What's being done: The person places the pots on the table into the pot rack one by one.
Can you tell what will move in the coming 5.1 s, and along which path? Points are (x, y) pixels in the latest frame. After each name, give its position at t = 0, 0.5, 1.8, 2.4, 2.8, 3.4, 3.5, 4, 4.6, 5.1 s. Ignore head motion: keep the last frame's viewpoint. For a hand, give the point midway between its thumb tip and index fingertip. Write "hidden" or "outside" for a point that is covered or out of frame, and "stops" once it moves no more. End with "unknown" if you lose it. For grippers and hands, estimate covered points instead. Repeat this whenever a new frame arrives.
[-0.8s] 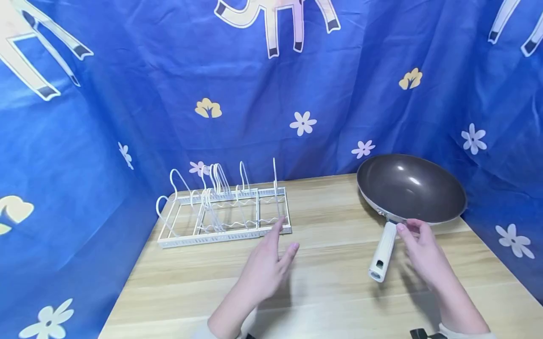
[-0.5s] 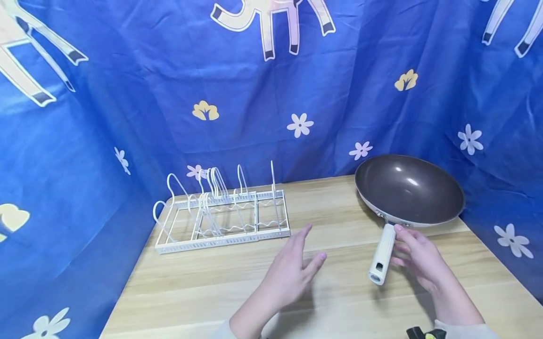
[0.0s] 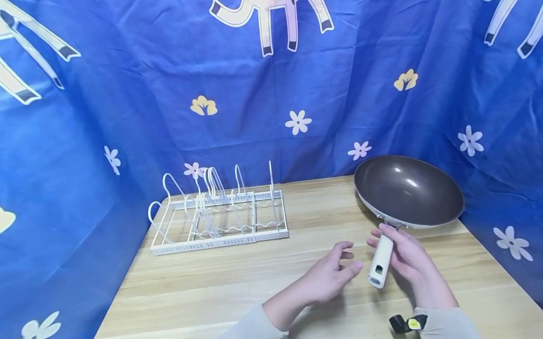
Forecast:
white wok with dark interior: (408, 195) (407, 194) (409, 194) (412, 174) (402, 166) (370, 163) (363, 161) (328, 154) (283, 143) (261, 137)
left hand: (345, 254) (376, 259) (380, 274) (369, 284) (351, 290) (318, 297) (313, 297) (285, 302) (261, 303) (254, 305)
right hand: (369, 227) (366, 229) (365, 233) (360, 227) (346, 229) (314, 236) (309, 236) (277, 238) (247, 241) (231, 243)

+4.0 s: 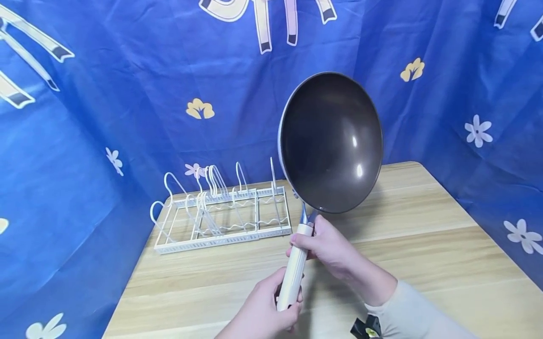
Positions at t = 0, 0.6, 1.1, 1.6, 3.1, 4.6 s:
white wok with dark interior: (329, 148) (282, 138) (260, 132) (236, 131) (250, 167) (254, 177)
left hand: (288, 301) (264, 302) (257, 303) (247, 303) (272, 299) (278, 299)
right hand: (279, 235) (248, 239) (232, 242) (220, 248) (246, 253) (257, 258)

